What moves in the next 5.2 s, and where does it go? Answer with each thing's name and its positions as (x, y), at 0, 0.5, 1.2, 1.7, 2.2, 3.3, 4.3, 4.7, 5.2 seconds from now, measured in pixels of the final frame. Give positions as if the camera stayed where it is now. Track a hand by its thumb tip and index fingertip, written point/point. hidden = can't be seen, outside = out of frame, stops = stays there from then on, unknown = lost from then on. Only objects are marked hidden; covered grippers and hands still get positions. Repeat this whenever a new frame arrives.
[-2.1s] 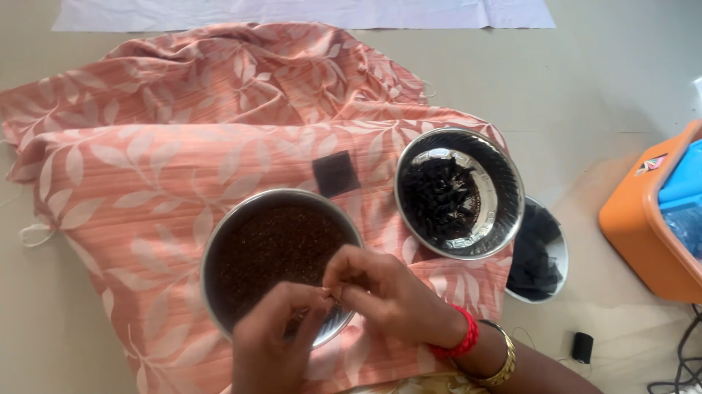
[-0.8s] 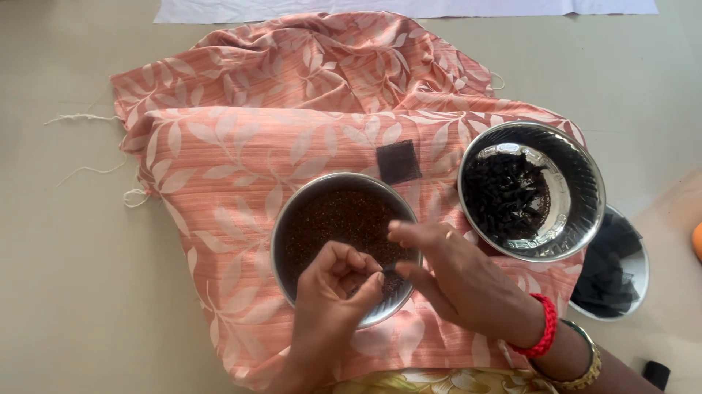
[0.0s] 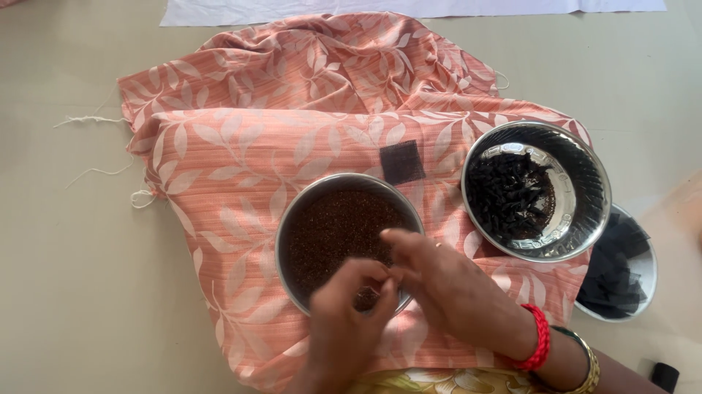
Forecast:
steel bowl of brown seeds: (350, 247) (350, 247) (350, 247) (350, 247) (350, 247) (280, 246) (351, 250) stops
small rolled black cloth bundle: (391, 274) (395, 281) (407, 284) (416, 286) hidden hidden hidden hidden hidden
small black cloth piece: hidden hidden hidden hidden hidden (381, 264) (390, 232) (380, 246) (373, 243)
left hand: (396, 286)/(388, 279) (387, 295)/(378, 284) (385, 279)/(398, 282) (405, 302)/(412, 290) (303, 233)/(276, 211) (198, 246)/(193, 237) (385, 245)/(381, 238) (367, 242)/(375, 241) (367, 246)/(375, 251)
right hand: (399, 279)/(390, 232) (405, 285)/(387, 255) (410, 297)/(394, 286) (427, 284)/(407, 260) (531, 186)/(534, 156) (385, 282)/(386, 258) (404, 245)/(410, 222) (395, 256)/(382, 230) (404, 256)/(393, 233)

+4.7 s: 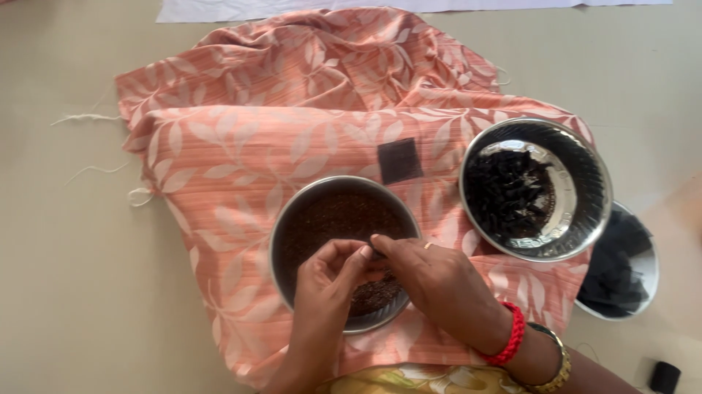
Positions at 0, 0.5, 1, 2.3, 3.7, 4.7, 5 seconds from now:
small black cloth piece: (376, 252) (369, 249) (376, 258) (376, 258) (384, 273) stops
left hand: (363, 248)/(371, 247) (363, 252)/(372, 257) (371, 256)/(376, 259) (354, 251)/(366, 247) (378, 260)/(385, 249) (374, 261)/(385, 251) (372, 261)/(384, 250)
right hand: (391, 262)/(378, 236) (400, 261)/(389, 238) (387, 271)/(383, 244) (404, 250)/(396, 238) (400, 270)/(387, 257) stops

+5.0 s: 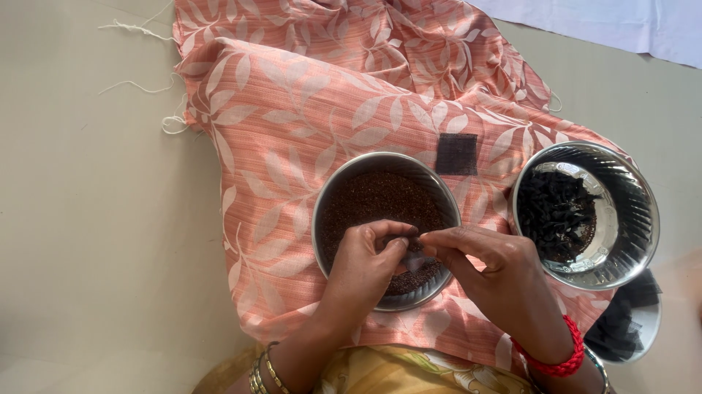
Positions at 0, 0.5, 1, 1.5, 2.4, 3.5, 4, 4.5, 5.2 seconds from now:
small black cloth piece: (415, 253) (414, 253) (406, 244) (412, 235) (418, 235) (426, 242) (435, 245) (424, 244) (422, 245)
left hand: (406, 238)/(417, 231) (407, 236)/(417, 230) (394, 228)/(404, 218) (402, 235)/(415, 232) (414, 247)/(416, 237) (420, 243)/(420, 229) (426, 249)/(420, 227) (424, 250)/(417, 242) (417, 254)/(421, 248)

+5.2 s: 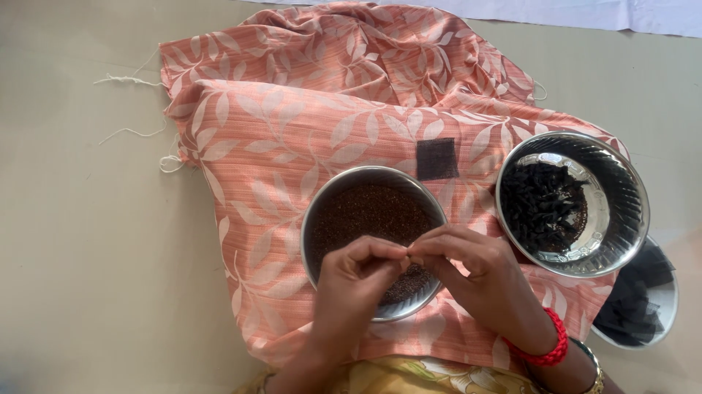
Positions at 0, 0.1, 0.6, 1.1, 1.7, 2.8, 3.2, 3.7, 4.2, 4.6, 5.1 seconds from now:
steel bowl of brown seeds: (375, 243) (375, 243) (375, 243) (375, 243) (375, 243) (375, 243) (375, 243) (334, 208) (264, 204) (340, 210) (353, 208)
small black cloth piece: (408, 256) (415, 259) (413, 263) (411, 268) hidden (415, 272) hidden hidden hidden hidden hidden
left hand: (404, 265)/(408, 259) (406, 269)/(409, 262) (392, 259)/(390, 256) (409, 290)/(410, 283) (396, 272)/(388, 265) (407, 284)/(399, 273) (344, 217)/(315, 184) (251, 208)/(247, 188) (181, 214)/(170, 201) (269, 206)/(266, 194) (289, 201)/(287, 190)
right hand: (421, 262)/(415, 251) (427, 262)/(420, 253) (408, 282)/(394, 237) (416, 264)/(407, 249) (423, 287)/(395, 254) (422, 275)/(409, 244) (542, 194)/(553, 165) (519, 193)/(524, 179) (399, 291)/(388, 273) (438, 241)/(431, 230) (434, 236)/(436, 215)

